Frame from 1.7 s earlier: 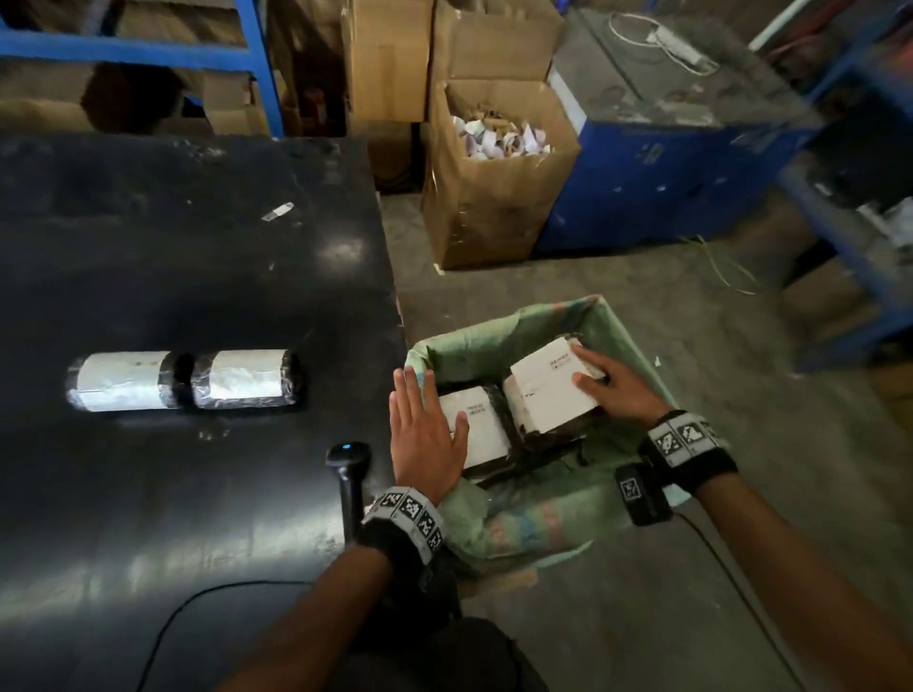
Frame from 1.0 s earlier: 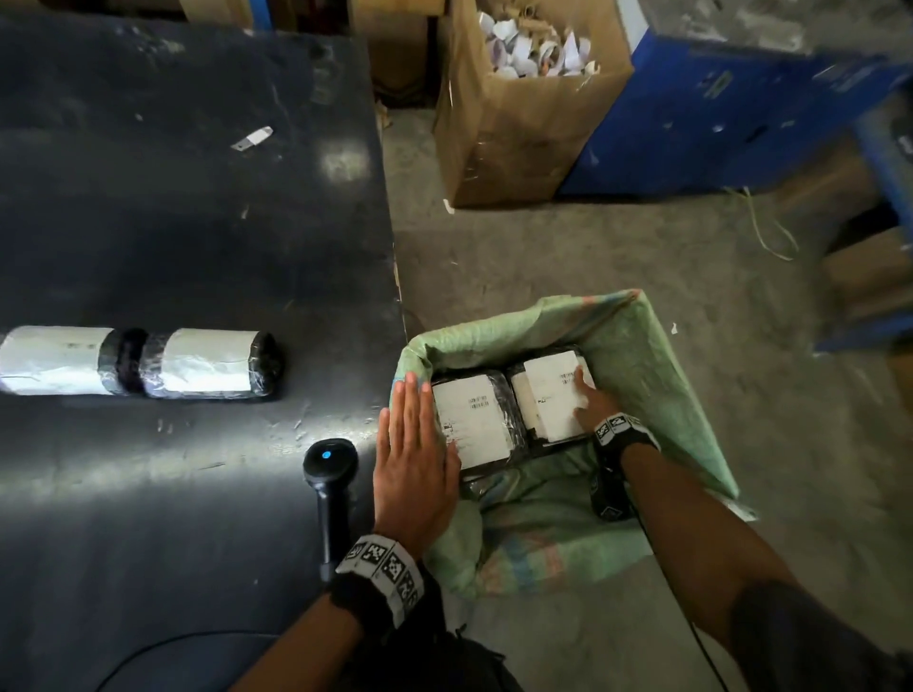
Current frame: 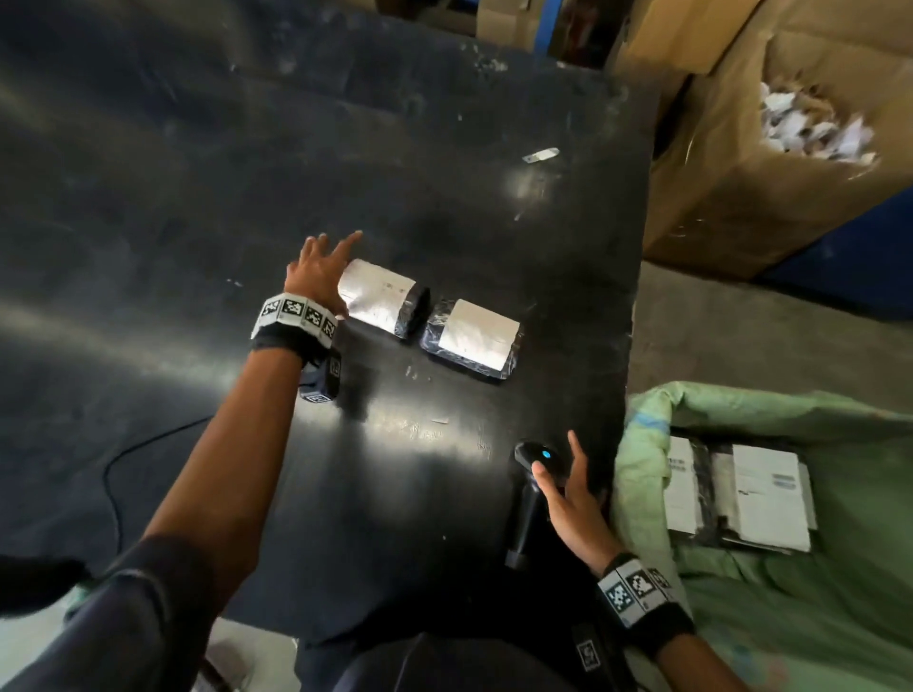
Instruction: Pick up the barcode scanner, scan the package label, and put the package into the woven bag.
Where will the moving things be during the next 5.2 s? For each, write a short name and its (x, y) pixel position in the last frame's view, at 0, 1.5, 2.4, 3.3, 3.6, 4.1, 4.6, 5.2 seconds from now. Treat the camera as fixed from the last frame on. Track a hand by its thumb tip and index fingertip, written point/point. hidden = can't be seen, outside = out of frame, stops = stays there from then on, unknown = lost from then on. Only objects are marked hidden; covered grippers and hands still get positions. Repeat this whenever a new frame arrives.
black cylindrical package with white label: (379, 298) (451, 428) (519, 504) (723, 455) (688, 450) (697, 451) stops
black cylindrical package with white label: (474, 338) (474, 338) (474, 338) (474, 338) (474, 338) (474, 338) (473, 337) (479, 376)
black handheld barcode scanner: (529, 492) (612, 482) (501, 476) (501, 476) (501, 476) (501, 476) (514, 484) (574, 463)
left hand: (344, 318)/(356, 233) (458, 480)/(413, 409) (508, 565)/(492, 457) (675, 501)/(672, 440) (676, 506)/(672, 440) (497, 383)/(483, 315) (470, 338)/(460, 282) (487, 429)/(446, 369)
right hand: (539, 462)/(568, 433) (654, 477)/(619, 443) (579, 581)/(624, 455) (743, 502)/(745, 432) (693, 470)/(709, 424) (608, 468)/(619, 429) (529, 466)/(552, 435) (605, 427)/(581, 413)

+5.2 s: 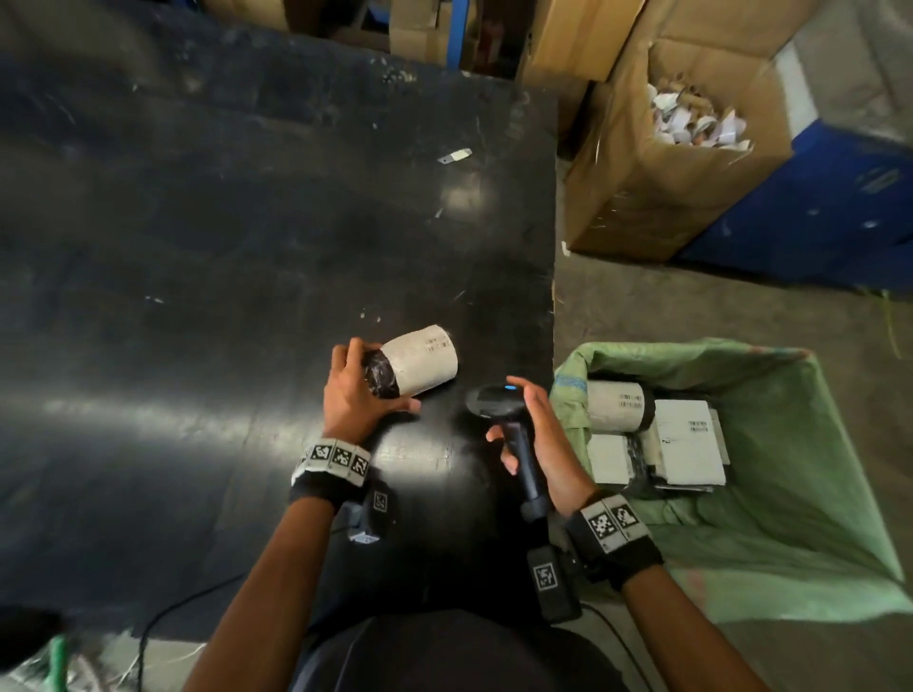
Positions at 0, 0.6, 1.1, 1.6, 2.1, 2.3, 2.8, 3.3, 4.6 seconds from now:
black cylindrical package with white label: (412, 362) (427, 392) (394, 423) (374, 438) (515, 463) (581, 469) (722, 418) (693, 405) (693, 397)
black handheld barcode scanner: (514, 435) (567, 437) (503, 467) (455, 446) (439, 463) (439, 463) (439, 463) (439, 463) (475, 432)
left hand: (423, 410)/(379, 358) (432, 433)/(390, 390) (404, 465)/(358, 422) (389, 481)/(334, 432) (493, 499)/(473, 427) (564, 503)/(545, 426) (637, 443)/(610, 387) (622, 450)/(605, 396) (352, 440)/(337, 400)
right hand: (525, 388)/(506, 380) (622, 418)/(566, 387) (504, 437)/(497, 440) (476, 418)/(486, 405) (546, 522)/(554, 421) (608, 528)/(618, 435) (745, 456)/(745, 399) (719, 429)/(717, 382) (480, 394)/(487, 380)

